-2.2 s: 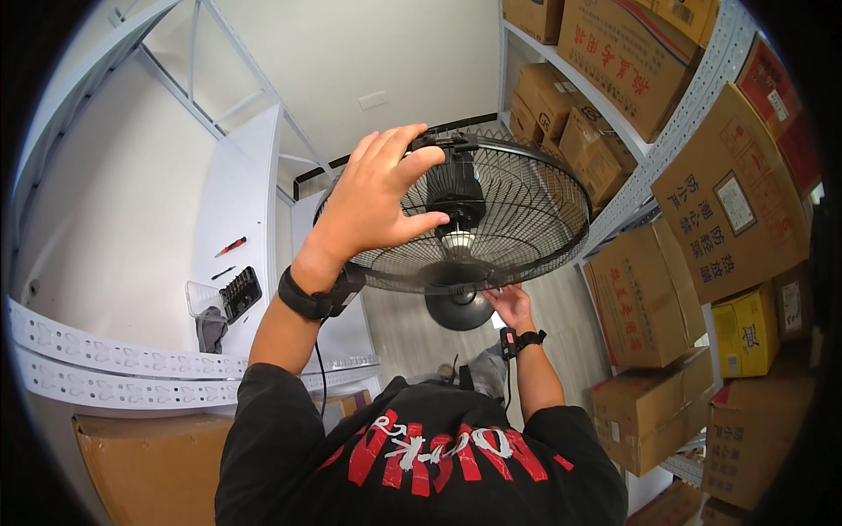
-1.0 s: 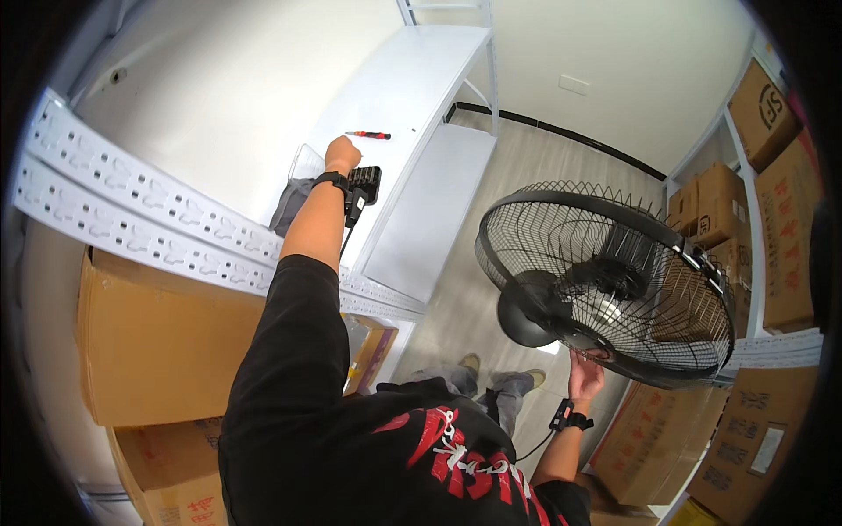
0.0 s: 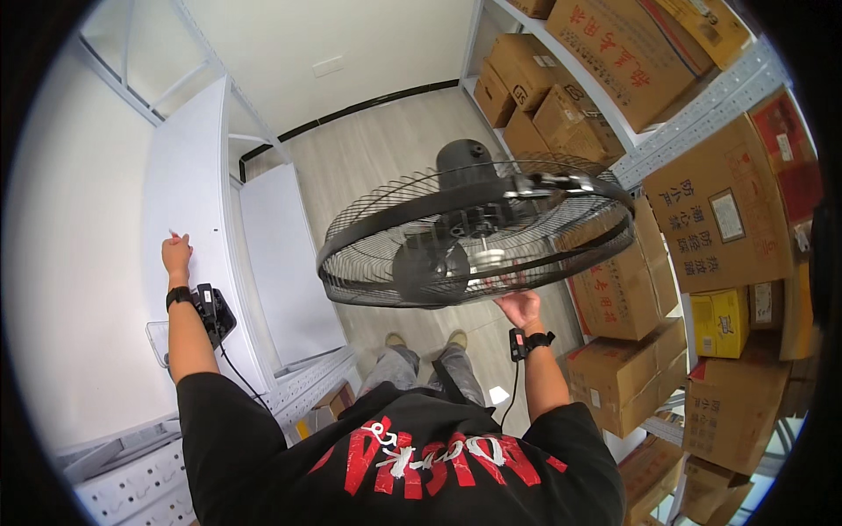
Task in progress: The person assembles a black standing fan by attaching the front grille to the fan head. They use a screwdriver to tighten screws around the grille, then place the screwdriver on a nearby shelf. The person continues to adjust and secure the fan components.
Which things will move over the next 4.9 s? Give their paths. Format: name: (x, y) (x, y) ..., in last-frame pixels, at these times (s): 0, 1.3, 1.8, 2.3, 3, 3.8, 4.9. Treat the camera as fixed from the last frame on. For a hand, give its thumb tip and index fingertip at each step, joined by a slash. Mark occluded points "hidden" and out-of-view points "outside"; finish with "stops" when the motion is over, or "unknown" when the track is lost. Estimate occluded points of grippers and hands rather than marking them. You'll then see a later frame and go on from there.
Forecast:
red and black screwdriver: (175, 237) (397, 199) (438, 204) (425, 190) (422, 195) (427, 186) (441, 178)
left hand: (180, 240)/(175, 241) (338, 228)/(350, 192) (364, 220)/(383, 186) (368, 216)/(383, 184) (374, 225)/(394, 190) (379, 189)/(399, 190) (389, 178)/(385, 170)
right hand: (521, 287)/(511, 261) (529, 281)/(511, 269) (537, 295)/(515, 284) (531, 282)/(513, 270) (529, 275)/(512, 264) (521, 287)/(513, 263) (510, 289)/(500, 266)

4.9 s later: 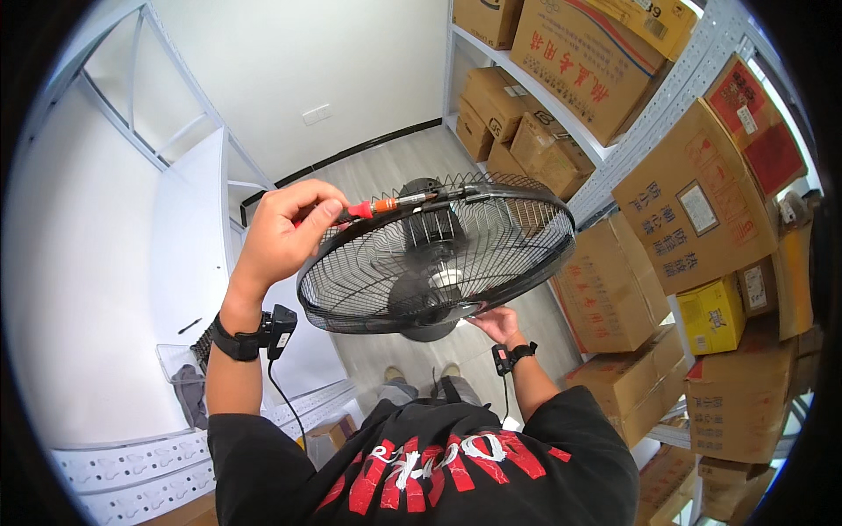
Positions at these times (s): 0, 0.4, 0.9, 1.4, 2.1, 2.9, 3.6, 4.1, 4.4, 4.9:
red and black screwdriver: (364, 209) (353, 209) stops
left hand: (340, 215)/(339, 209) (338, 216)/(331, 208) (334, 207)/(329, 213) (334, 213)/(332, 202) (337, 215)/(325, 196) (338, 216)/(326, 203) (342, 215)/(329, 204) (342, 216)/(333, 199) (340, 216)/(329, 208) (339, 212)/(326, 207)

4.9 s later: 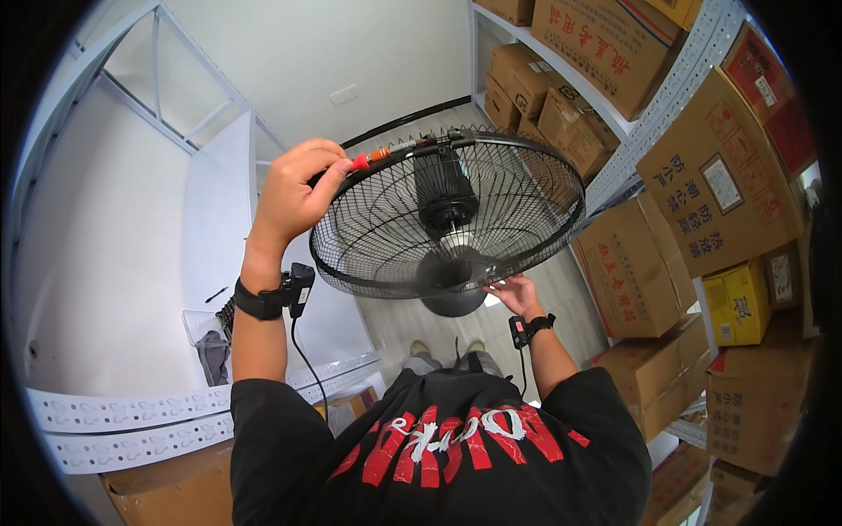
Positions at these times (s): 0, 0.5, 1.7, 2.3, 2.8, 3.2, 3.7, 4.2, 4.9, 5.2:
red and black screwdriver: (359, 163) (362, 159) (356, 166) (358, 164) (360, 174) (362, 174) (363, 172) (371, 173) (373, 180) (373, 183)
left hand: (350, 170)/(338, 166) (357, 170)/(340, 159) (352, 170)/(350, 162) (346, 169)/(348, 162) (350, 179)/(352, 171) (354, 178)/(355, 170) (356, 178)/(353, 169) (366, 181)/(355, 170) (360, 189)/(354, 176) (360, 190)/(358, 183)

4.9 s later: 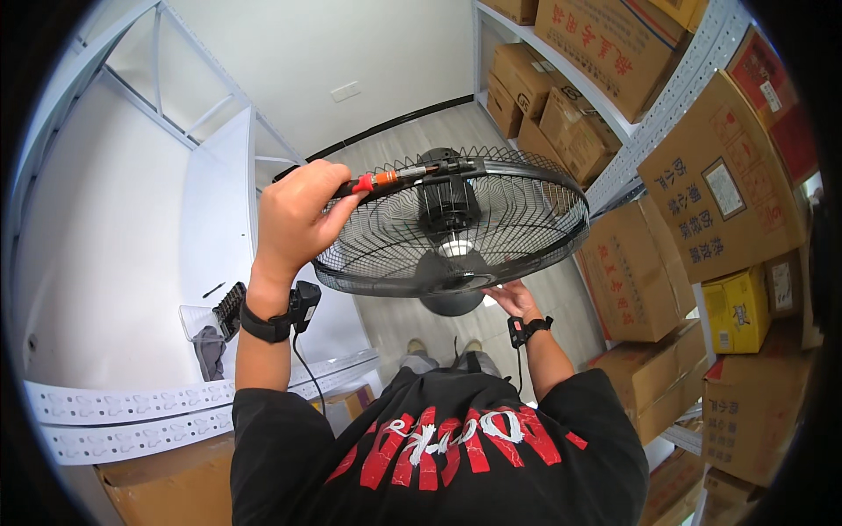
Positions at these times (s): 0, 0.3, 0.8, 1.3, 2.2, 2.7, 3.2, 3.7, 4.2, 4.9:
red and black screwdriver: (363, 183) (363, 186) (357, 196) (354, 199) (372, 201) (356, 196) (364, 192) stops
left hand: (350, 193)/(344, 180) (349, 193)/(348, 187) (356, 206)/(347, 194) (340, 211)/(330, 201) (365, 214)/(348, 201) (341, 208)/(330, 200) (349, 200)/(334, 192) stops
right hand: (501, 285)/(501, 259) (498, 286)/(496, 260) (501, 285)/(499, 264) (518, 279)/(517, 255) (482, 182)/(486, 158) (463, 180)/(465, 157) (468, 176)/(469, 154) (465, 176)/(469, 153) stops

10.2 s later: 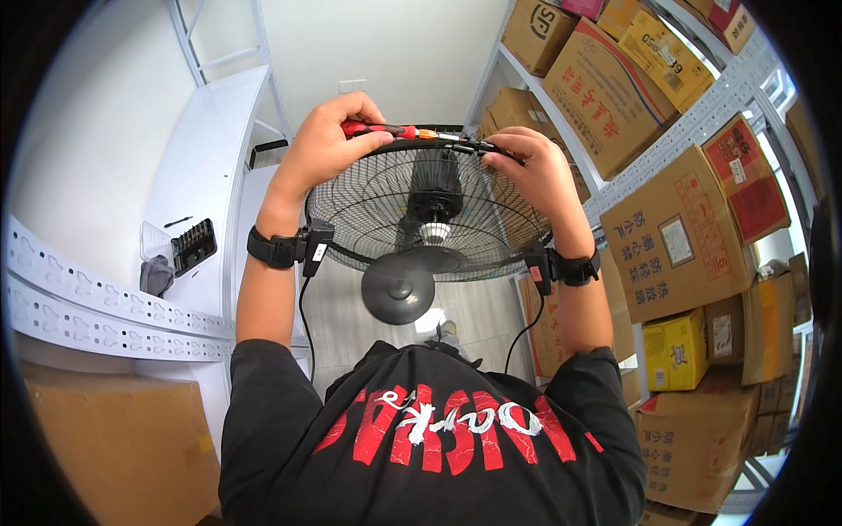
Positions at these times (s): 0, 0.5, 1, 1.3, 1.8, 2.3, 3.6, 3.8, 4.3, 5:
left hand: (389, 127)/(379, 127) (387, 137)/(373, 131) (382, 130)/(365, 142) (382, 131)/(372, 128) (374, 117)/(373, 134) (385, 129)/(369, 131) (378, 138)/(363, 132) (382, 125)/(364, 142) (379, 131)/(370, 124) (374, 132)/(366, 133)

